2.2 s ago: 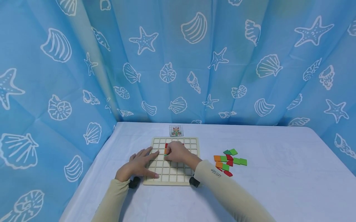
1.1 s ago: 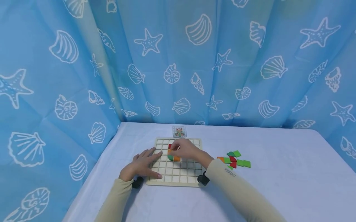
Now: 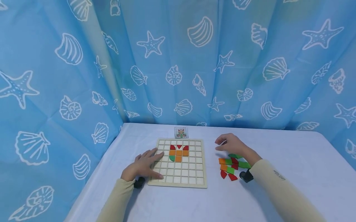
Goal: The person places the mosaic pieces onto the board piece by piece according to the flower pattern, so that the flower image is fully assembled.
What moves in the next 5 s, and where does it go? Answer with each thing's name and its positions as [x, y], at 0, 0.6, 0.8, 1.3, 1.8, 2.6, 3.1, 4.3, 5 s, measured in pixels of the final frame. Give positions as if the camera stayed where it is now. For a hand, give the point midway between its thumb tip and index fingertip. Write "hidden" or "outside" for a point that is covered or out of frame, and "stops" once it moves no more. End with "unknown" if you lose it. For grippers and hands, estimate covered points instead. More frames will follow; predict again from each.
dark green quarter-circle tile: [232, 156] [232, 156] [232, 156] [230, 153] [230, 153] [226, 151] [224, 149] [193, 150] [185, 158]
right hand: [216, 145] [228, 150] [229, 153] [230, 152] [231, 152] [227, 151] [225, 149] [195, 148] [187, 155]

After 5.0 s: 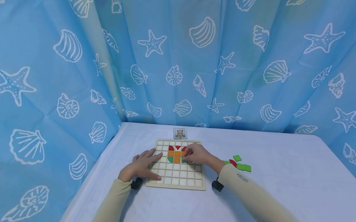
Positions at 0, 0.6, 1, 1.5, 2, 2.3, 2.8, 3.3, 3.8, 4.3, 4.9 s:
light green square tile: [237, 158] [237, 158] [237, 158] [237, 158] [237, 158] [237, 158] [237, 158] [236, 157] [236, 156] [236, 156] [237, 150]
right hand: [186, 156] [186, 158] [187, 158] [196, 150] [215, 151] [226, 152] [233, 153] [234, 156] [234, 156] [234, 155] [235, 146]

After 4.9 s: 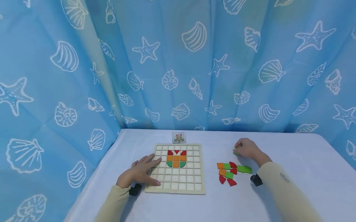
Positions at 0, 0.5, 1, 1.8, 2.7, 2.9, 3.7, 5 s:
light green square tile: [236, 151] [213, 143] [184, 154] [175, 169] stops
right hand: [234, 148] [213, 141] [185, 151] [178, 166] [179, 162] [189, 157] [227, 157] [225, 175]

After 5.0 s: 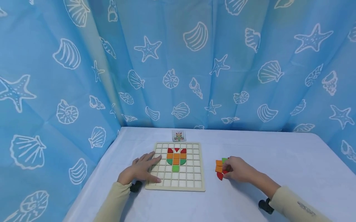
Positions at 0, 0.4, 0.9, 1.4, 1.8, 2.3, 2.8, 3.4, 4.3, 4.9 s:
red quarter-circle tile: hidden [225, 172] [220, 163] [209, 160] [196, 153] [177, 155] [169, 167] stops
right hand: [224, 173] [224, 173] [219, 166] [207, 158] [195, 153] [178, 155] [170, 162] [170, 165] [170, 162] [191, 154]

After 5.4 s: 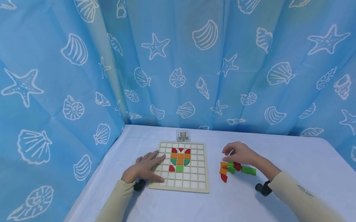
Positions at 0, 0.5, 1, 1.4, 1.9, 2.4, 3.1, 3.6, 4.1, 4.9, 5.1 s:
light green square tile: [253, 171] [253, 171] [250, 167] [251, 165] [252, 165] [243, 149] [207, 143] [184, 149] [168, 160] [165, 167] [165, 167]
right hand: [223, 155] [242, 164] [247, 166] [248, 165] [249, 165] [241, 148] [208, 142] [185, 146] [170, 157] [168, 163] [168, 163]

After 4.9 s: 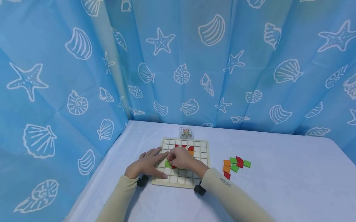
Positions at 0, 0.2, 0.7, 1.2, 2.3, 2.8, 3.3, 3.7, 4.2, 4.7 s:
red quarter-circle tile: [227, 175] [227, 175] [227, 175] [227, 175] [227, 175] [227, 174] [226, 174] [223, 171] [211, 163] [205, 159]
right hand: [171, 160] [171, 160] [172, 158] [184, 155] [223, 168] [226, 174] [226, 176] [222, 173] [209, 164] [203, 160]

